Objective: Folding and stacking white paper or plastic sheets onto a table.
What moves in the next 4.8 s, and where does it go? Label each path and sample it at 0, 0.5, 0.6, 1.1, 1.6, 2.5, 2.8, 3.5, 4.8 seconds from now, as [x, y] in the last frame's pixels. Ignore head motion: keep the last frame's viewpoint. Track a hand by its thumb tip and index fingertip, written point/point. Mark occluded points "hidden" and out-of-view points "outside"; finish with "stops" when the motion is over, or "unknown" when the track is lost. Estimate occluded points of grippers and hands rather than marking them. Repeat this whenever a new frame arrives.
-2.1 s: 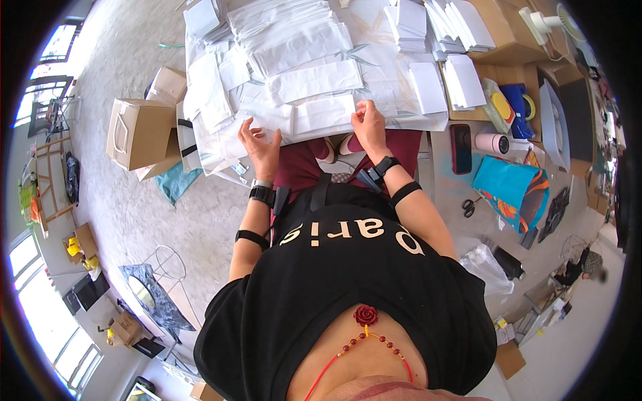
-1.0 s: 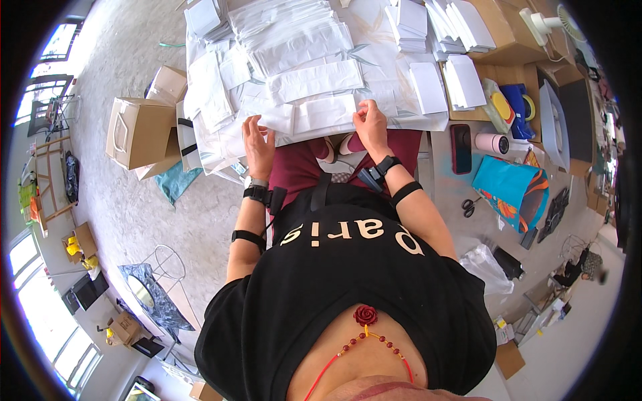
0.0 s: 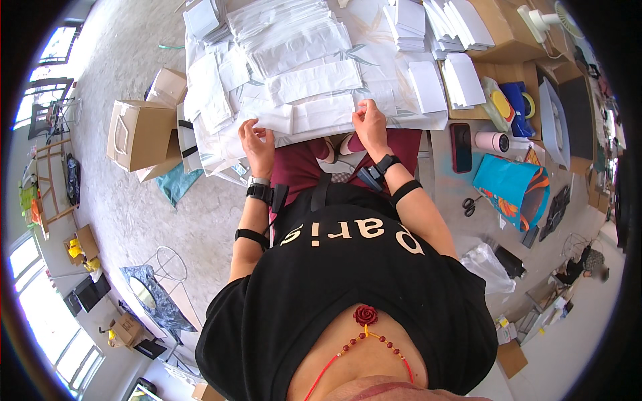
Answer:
long white sheet strip: [313, 114] [313, 114] [313, 114] [325, 113] [331, 113] [341, 110] [318, 114] [331, 110] [334, 109]
left hand: [267, 131]/[258, 119] [325, 115]/[328, 103] [342, 114]/[342, 102] [350, 116]/[348, 98] [352, 116]/[350, 98] [350, 117]/[348, 99] [347, 115]/[347, 101] [317, 107]/[315, 112] [319, 107]/[315, 117]
right hand: [354, 113]/[361, 104] [387, 106]/[398, 95] [388, 107]/[400, 98] [387, 106]/[394, 100] [386, 104]/[397, 93] [380, 96]/[389, 86] [354, 97]/[361, 86] [357, 99]/[361, 88] [351, 108]/[350, 98]

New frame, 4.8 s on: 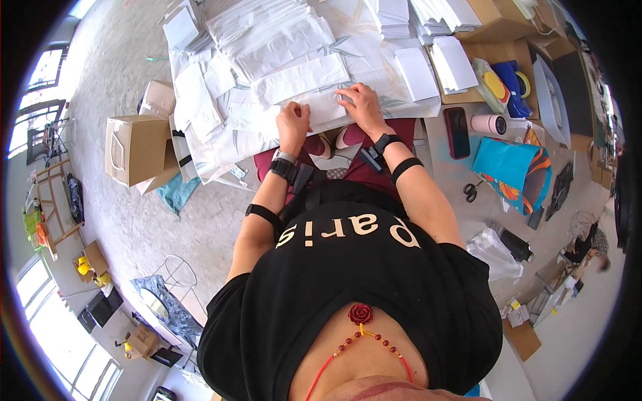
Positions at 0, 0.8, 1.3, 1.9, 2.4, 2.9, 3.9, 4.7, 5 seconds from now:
long white sheet strip: [319, 107] [293, 115] [287, 116] [273, 112] [301, 112] [312, 109] stops
left hand: [308, 105]/[305, 114] [242, 122]/[227, 123] [238, 114]/[233, 115] [226, 107]/[223, 112] [261, 112]/[250, 105] [302, 115]/[295, 114] [296, 115]/[291, 116] stops
right hand: [340, 102]/[338, 92] [343, 111]/[336, 92] [327, 107]/[333, 84] [326, 76]/[327, 75] [350, 102]/[351, 96] [342, 110]/[341, 97] [337, 103]/[343, 103] stops

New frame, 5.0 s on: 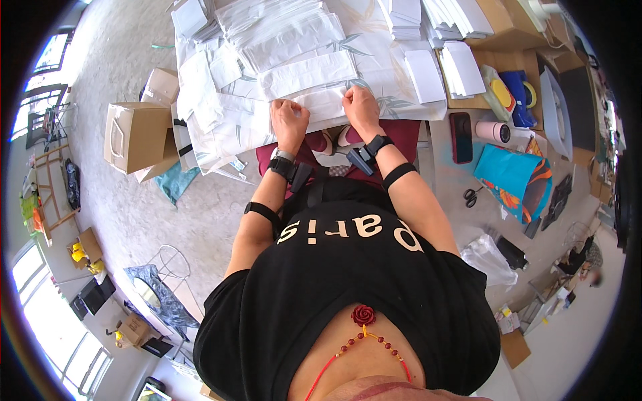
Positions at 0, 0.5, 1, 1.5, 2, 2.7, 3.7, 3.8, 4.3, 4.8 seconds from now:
left hand: [302, 110]/[297, 111] [299, 108]/[291, 104] [297, 109]/[286, 99] [315, 121]/[310, 88] [314, 122]/[310, 90] [326, 128]/[321, 99] unknown
right hand: [343, 98]/[347, 96] [345, 97]/[349, 96] [346, 97]/[350, 95] [349, 95]/[353, 95] [347, 96]/[354, 89] [357, 99]/[358, 85] [341, 117]/[349, 87] [341, 117]/[348, 87] [348, 106]/[346, 89] [347, 110]/[347, 86]

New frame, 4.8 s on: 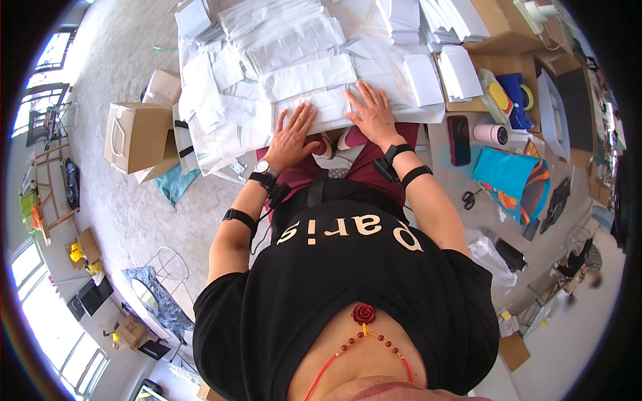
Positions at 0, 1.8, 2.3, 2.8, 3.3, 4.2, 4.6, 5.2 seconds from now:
long white sheet strip: [319, 107] [319, 107] [284, 115] [276, 120] [278, 103] [324, 94] [332, 101] [304, 95]
left hand: [318, 142]/[315, 111] [335, 136]/[334, 113] [223, 115]/[206, 115] [215, 115]/[210, 116] [285, 104]/[279, 102] [297, 126]/[275, 110] [300, 127]/[287, 113] [315, 129]/[287, 106]
right hand: [347, 114]/[347, 90] [338, 131]/[341, 99] unknown

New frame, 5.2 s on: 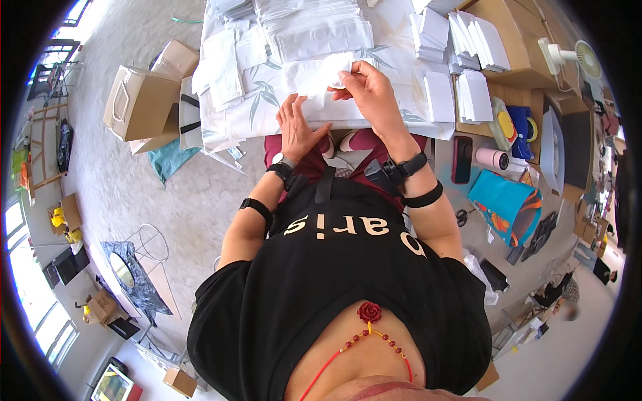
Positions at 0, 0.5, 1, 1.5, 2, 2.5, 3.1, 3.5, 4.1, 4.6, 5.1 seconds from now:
long white sheet strip: [329, 88] [349, 98] [354, 103] [356, 106] [356, 106] [356, 106] [357, 106] [356, 106] [356, 106] [356, 105] [350, 106]
left hand: [328, 125]/[306, 96] [305, 119]/[302, 106] [306, 119]/[307, 109] [308, 121]/[309, 109] [308, 121]/[310, 109] [309, 120]/[310, 109] [309, 120]/[311, 107] [309, 121]/[310, 106] [310, 119]/[312, 108] [310, 118]/[312, 108] [298, 107]/[294, 104]
right hand: [341, 74]/[338, 75] [392, 86]/[388, 89] [400, 102]/[403, 104] [404, 105]/[406, 108] [404, 105]/[407, 107] [404, 106]/[407, 107] [405, 105]/[408, 106] [405, 106]/[409, 107] [406, 106]/[409, 106] [338, 106]/[339, 97] [327, 113]/[326, 99]

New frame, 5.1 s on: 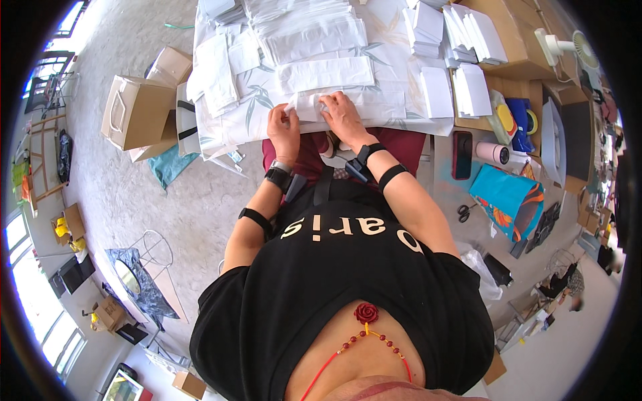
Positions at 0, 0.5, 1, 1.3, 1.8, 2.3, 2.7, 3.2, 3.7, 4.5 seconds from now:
left hand: [293, 110]/[289, 106] [293, 109]/[294, 103] [299, 106]/[301, 100] [314, 106]/[315, 101] [333, 113]/[326, 100] [301, 109]/[298, 107] [314, 108]/[311, 109] stops
right hand: [323, 114]/[321, 100] [319, 118]/[316, 98] [317, 119]/[315, 99] [326, 117]/[328, 95] [356, 105]/[363, 97] stops

